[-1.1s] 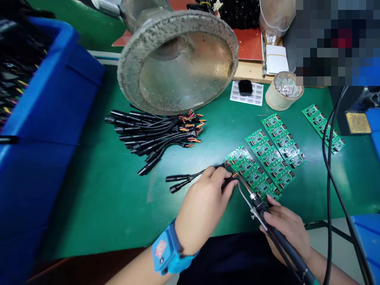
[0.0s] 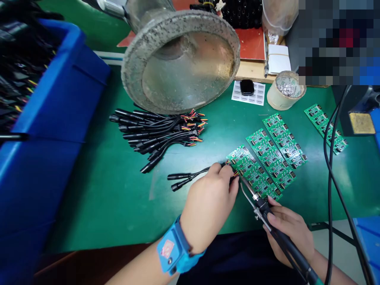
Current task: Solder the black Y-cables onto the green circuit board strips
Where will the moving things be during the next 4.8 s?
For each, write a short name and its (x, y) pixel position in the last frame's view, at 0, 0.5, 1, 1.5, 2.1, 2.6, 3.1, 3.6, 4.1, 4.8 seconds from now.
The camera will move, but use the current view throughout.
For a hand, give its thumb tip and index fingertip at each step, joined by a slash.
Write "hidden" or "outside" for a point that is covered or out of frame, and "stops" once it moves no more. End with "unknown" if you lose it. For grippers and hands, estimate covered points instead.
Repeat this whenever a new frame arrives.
soldering iron with black and green handle: (280, 234) (285, 233) (276, 219) (275, 212) (286, 214) (278, 187) (277, 189) (279, 203) (284, 215) (276, 241)
black Y-cable: (231, 180) (231, 181) (213, 183) (207, 188) stops
black Y-cable: hidden hidden hidden (163, 142) (171, 160) (240, 209) (240, 209) (243, 194) (219, 194) (226, 194)
left hand: (233, 178)/(231, 180) (231, 177)/(229, 180) (218, 170)/(212, 164) (173, 141)/(174, 139) (174, 175)/(169, 159) (242, 213)/(246, 210) (251, 200)/(247, 193) (246, 203)/(256, 196) (235, 189)/(233, 179) (234, 189)/(238, 182)
right hand: (268, 226)/(263, 217) (275, 227)/(274, 220) (268, 216)/(267, 211) (271, 215)/(272, 210) (276, 210)/(278, 204) (254, 190)/(261, 166) (251, 191)/(261, 171) (255, 195)/(251, 183) (272, 211)/(271, 208) (269, 230)/(262, 228)

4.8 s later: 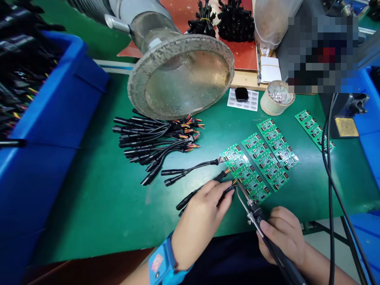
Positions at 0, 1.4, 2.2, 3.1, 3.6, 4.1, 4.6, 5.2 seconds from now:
soldering iron with black and green handle: (270, 239) (270, 238) (271, 233) (282, 231) (283, 229) (282, 228) (280, 228) (291, 222)
black Y-cable: (223, 196) (212, 199) (216, 190) (217, 187) (218, 184) (227, 184) stops
left hand: (230, 191)/(234, 184) (232, 192)/(233, 182) (226, 193)/(231, 180) (229, 191)/(230, 179) (230, 184)/(227, 178) stops
right hand: (264, 230)/(257, 227) (262, 227)/(260, 218) (261, 226)/(257, 216) (274, 225)/(273, 214) (270, 224)/(271, 215) (267, 222)/(267, 214) (266, 222)/(265, 215) (276, 217)/(277, 212)

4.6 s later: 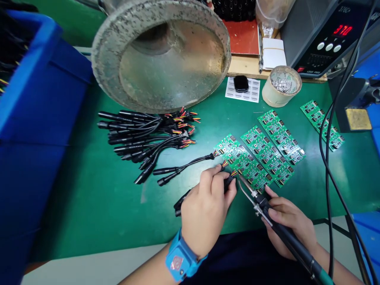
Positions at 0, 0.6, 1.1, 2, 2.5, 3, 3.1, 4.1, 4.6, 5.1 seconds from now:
soldering iron with black and green handle: (282, 230) (295, 226) (296, 227) (285, 229) (292, 221) (287, 222) (289, 221) (276, 191) (280, 190) (285, 203)
black Y-cable: (224, 183) (226, 181) (226, 175) (227, 181) (226, 183) (202, 184) stops
black Y-cable: hidden hidden hidden hidden hidden (149, 147) (142, 152) (236, 207) (237, 223) (230, 206)
left hand: (231, 180)/(226, 176) (231, 182)/(228, 175) (231, 179)/(235, 175) (234, 175)/(233, 174) (234, 179)/(231, 174) (163, 146)/(164, 142) (159, 156)/(160, 144) (245, 194)/(244, 198) (254, 207)/(248, 211) (238, 187)/(237, 183)
right hand: (267, 222)/(266, 216) (277, 218)/(280, 214) (276, 219)/(281, 216) (270, 222)/(270, 216) (279, 215)/(283, 213) (276, 215)/(280, 215) (277, 214)/(281, 214) (246, 187)/(252, 166) (252, 197)/(261, 171) (264, 197)/(273, 190)

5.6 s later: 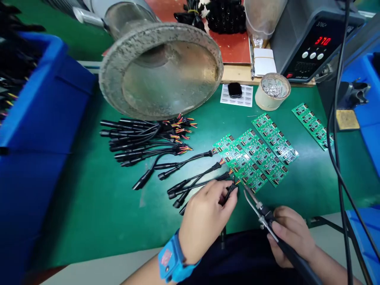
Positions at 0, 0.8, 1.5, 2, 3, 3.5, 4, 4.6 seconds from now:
soldering iron with black and green handle: (281, 241) (278, 237) (279, 234) (288, 232) (299, 226) (270, 203) (268, 206) (271, 207)
green circuit board strip: (240, 163) (240, 163) (240, 163) (240, 163) (240, 163) (231, 157) stops
black Y-cable: (226, 199) (226, 199) (226, 198) (226, 197) (227, 232) (225, 181) (218, 186) (218, 185)
left hand: (235, 191)/(233, 187) (236, 190)/(233, 185) (235, 190)/(233, 184) (234, 189)/(232, 184) (236, 191)/(237, 182) (225, 183)/(228, 178) (229, 179)/(230, 180) (229, 178)/(228, 185)
right hand: (274, 233)/(272, 226) (271, 228)/(269, 220) (269, 225)/(268, 215) (274, 225)/(275, 213) (279, 219)/(282, 208) (259, 203)/(256, 189) stops

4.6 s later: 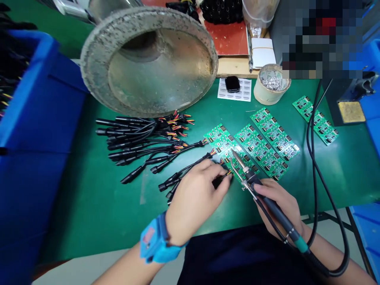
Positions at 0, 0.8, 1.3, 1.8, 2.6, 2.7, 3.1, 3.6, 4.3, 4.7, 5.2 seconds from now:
soldering iron with black and green handle: (270, 203) (274, 225) (274, 225) (277, 227) (291, 225) (294, 223) (288, 216) (292, 218) (266, 188) (262, 200) (287, 231)
black Y-cable: (217, 182) (223, 184) (225, 184) (226, 183) (226, 181) (227, 181) (194, 196) stops
black Y-cable: hidden hidden hidden hidden hidden hidden (144, 151) (132, 181) (228, 221) (224, 204) (222, 198)
left hand: (228, 174)/(227, 181) (228, 176)/(227, 176) (228, 176)/(227, 177) (228, 176)/(227, 177) (229, 176)/(225, 176) (230, 178)/(226, 178) (174, 155)/(172, 144) (146, 168)/(135, 153) (243, 200)/(247, 207) (236, 196)/(237, 205) (232, 195)/(235, 185)
right hand: (259, 200)/(253, 188) (264, 224)/(259, 214) (265, 223)/(260, 212) (266, 222)/(260, 212) (278, 222)/(277, 212) (284, 223)/(286, 213) (284, 220)/(285, 211) (276, 210)/(279, 203) (243, 193)/(247, 170) (245, 194)/(242, 187) (277, 224)/(278, 219)

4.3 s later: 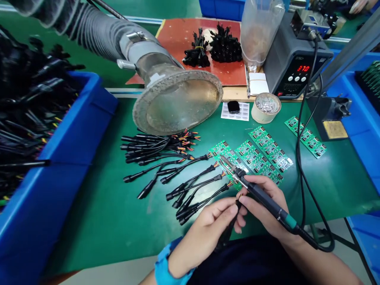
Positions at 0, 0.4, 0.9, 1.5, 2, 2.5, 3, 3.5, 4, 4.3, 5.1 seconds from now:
soldering iron with black and green handle: (262, 196) (260, 207) (282, 238) (276, 248) (282, 246) (275, 244) (277, 242) (278, 239) (278, 239) (277, 238) (269, 202)
black Y-cable: (229, 226) (225, 212) (223, 208) (230, 203) (230, 203) (231, 202) (233, 200) stops
left hand: (243, 207)/(246, 215) (236, 205)/(238, 214) (233, 204)/(235, 196) (234, 204)/(237, 194) (233, 203)/(235, 193) (234, 203)/(236, 193) (235, 205)/(236, 193) (234, 204)/(236, 193) (232, 203)/(235, 192) (233, 203)/(236, 192) (234, 201)/(235, 193)
right hand: (242, 201)/(245, 180) (245, 202)/(242, 196) (274, 233)/(273, 224) (271, 241)/(266, 228) (276, 240)/(271, 227) (269, 238)/(265, 224) (272, 237)/(266, 223) (270, 235)/(266, 220) (270, 235)/(265, 219) (270, 235)/(264, 218) (259, 203)/(259, 188)

